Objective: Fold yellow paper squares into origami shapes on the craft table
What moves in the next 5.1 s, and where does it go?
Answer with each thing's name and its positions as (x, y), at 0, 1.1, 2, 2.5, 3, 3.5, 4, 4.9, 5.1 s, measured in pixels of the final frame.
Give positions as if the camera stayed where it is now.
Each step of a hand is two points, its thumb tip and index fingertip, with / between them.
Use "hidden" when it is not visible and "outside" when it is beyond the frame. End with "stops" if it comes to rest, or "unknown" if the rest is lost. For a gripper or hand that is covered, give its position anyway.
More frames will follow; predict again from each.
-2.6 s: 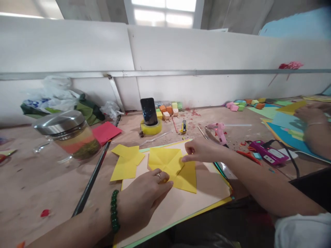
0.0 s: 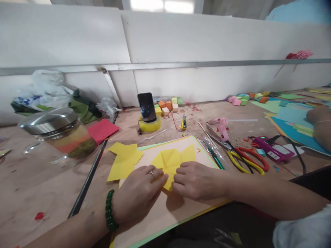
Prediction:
left hand: (160, 184)/(165, 183) (149, 203)/(154, 206) (155, 197)/(158, 202) (156, 198)/(158, 203) (157, 198)/(157, 203) (157, 197)/(159, 201) (162, 193)/(158, 196) (153, 172)/(162, 172) (151, 169)/(161, 166)
right hand: (175, 187)/(180, 189) (168, 171)/(172, 169) (168, 170)/(173, 170) (172, 174)/(168, 159) (176, 162)/(176, 152) (173, 176)/(174, 162) (186, 157)/(184, 150) (177, 171)/(170, 173) (180, 167)/(175, 171)

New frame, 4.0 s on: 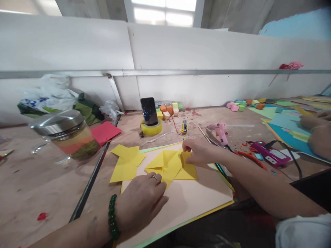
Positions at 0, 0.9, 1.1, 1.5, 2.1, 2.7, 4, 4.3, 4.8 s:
left hand: (164, 194)/(160, 197) (156, 173)/(165, 173) (154, 170)/(163, 168) (161, 195)/(164, 199) (161, 197)/(164, 201) (163, 196)/(166, 199) (160, 199)/(172, 199) (162, 199)/(173, 197) (162, 199)/(171, 200)
right hand: (187, 159)/(185, 153) (178, 172)/(172, 175) (182, 169)/(176, 173) (186, 177)/(181, 181) (172, 172)/(175, 170) (171, 172)/(175, 169) (176, 172)/(177, 165) (179, 171)/(178, 162) (187, 166)/(181, 161)

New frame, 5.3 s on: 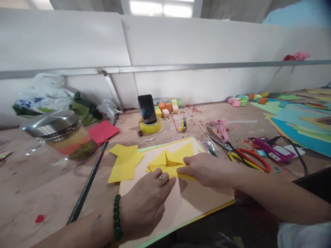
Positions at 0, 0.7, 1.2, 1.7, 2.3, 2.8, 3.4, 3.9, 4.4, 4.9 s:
folded yellow origami paper: (167, 167) (166, 166) (166, 167) (167, 167) (168, 161) (166, 160) (165, 155) (161, 157) stops
left hand: (165, 200)/(177, 187) (169, 208)/(170, 198) (164, 209)/(168, 203) (171, 204)/(172, 196) (165, 191)/(172, 165) (160, 174)/(165, 177) (160, 162)/(155, 142) (158, 160)/(160, 153) (158, 158)/(152, 141) (161, 160)/(161, 159)
right hand: (191, 174)/(182, 177) (188, 183)/(175, 178) (195, 174)/(181, 170) (198, 174)/(185, 169) (185, 169)/(180, 168) (178, 162)/(172, 160) (172, 149)/(168, 153) (170, 156)/(166, 159) (168, 153)/(167, 155) (168, 158)/(166, 150)

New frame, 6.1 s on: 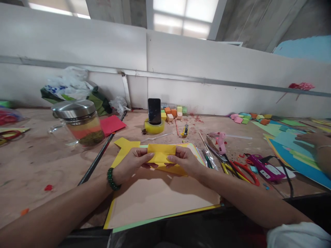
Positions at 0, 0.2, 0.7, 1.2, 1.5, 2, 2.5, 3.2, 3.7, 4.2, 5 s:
folded yellow origami paper: (161, 155) (162, 156) (161, 159) (160, 158) (159, 159) (160, 161) (162, 164) (163, 164) (163, 165) (162, 166) (161, 169)
left hand: (159, 154)/(159, 158) (159, 155)/(159, 157) (156, 153)/(155, 157) (155, 157)/(153, 158) (155, 160)/(156, 160) (158, 155)/(154, 163) (164, 166)/(158, 169) (160, 163)/(158, 168) (159, 167)/(155, 175) (159, 171)/(158, 175) (166, 169)/(156, 176)
right hand: (167, 158)/(163, 154) (168, 158)/(163, 153) (171, 160)/(166, 158) (172, 160)/(168, 160) (175, 163)/(167, 163) (177, 165)/(169, 169) (166, 163)/(161, 158) (164, 163)/(165, 170) (164, 162)/(167, 175) (163, 168)/(167, 177) (160, 171)/(169, 178)

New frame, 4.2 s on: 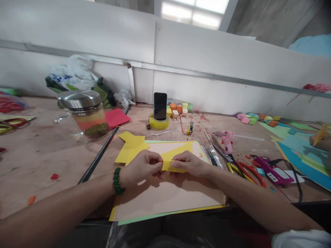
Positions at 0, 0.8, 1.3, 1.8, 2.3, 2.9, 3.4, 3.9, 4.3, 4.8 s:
left hand: (165, 167)/(164, 171) (172, 165)/(162, 172) (171, 167)/(161, 172) (172, 170)/(162, 174) (173, 171)/(163, 172) (174, 172)/(163, 174) (168, 159)/(161, 164) (169, 160)/(162, 164) (171, 164)/(164, 167) (170, 168)/(162, 166)
right hand: (169, 164)/(172, 174) (166, 167)/(174, 175) (167, 170)/(174, 176) (167, 172)/(172, 178) (166, 167)/(174, 174) (167, 168)/(176, 176) (176, 162)/(172, 162) (176, 160)/(174, 165) (174, 164)/(175, 166) (177, 158)/(175, 164)

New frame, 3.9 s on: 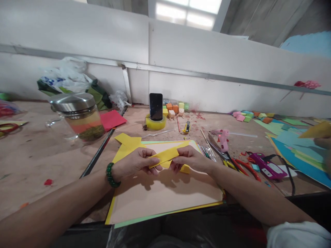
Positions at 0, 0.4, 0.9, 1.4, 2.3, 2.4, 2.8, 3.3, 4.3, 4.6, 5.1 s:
folded yellow origami paper: (164, 158) (165, 159) (164, 159) (164, 163) (162, 165) (162, 165) (162, 167) stops
left hand: (164, 160)/(158, 164) (167, 164)/(160, 167) (166, 169)/(158, 167) (167, 172)/(159, 170) (169, 171)/(159, 176) (169, 171)/(158, 176) (169, 174)/(161, 177) (171, 171)/(159, 179) (170, 169)/(157, 181) (169, 165)/(158, 180) (170, 165)/(160, 178)
right hand: (172, 160)/(171, 165) (170, 164)/(171, 166) (173, 158)/(171, 164) (168, 160)/(170, 162) (165, 163)/(166, 160) (165, 164)/(166, 159) (165, 164)/(168, 164) (165, 167)/(166, 164) (164, 166)/(166, 161) (165, 165)/(166, 162) (164, 166)/(166, 164)

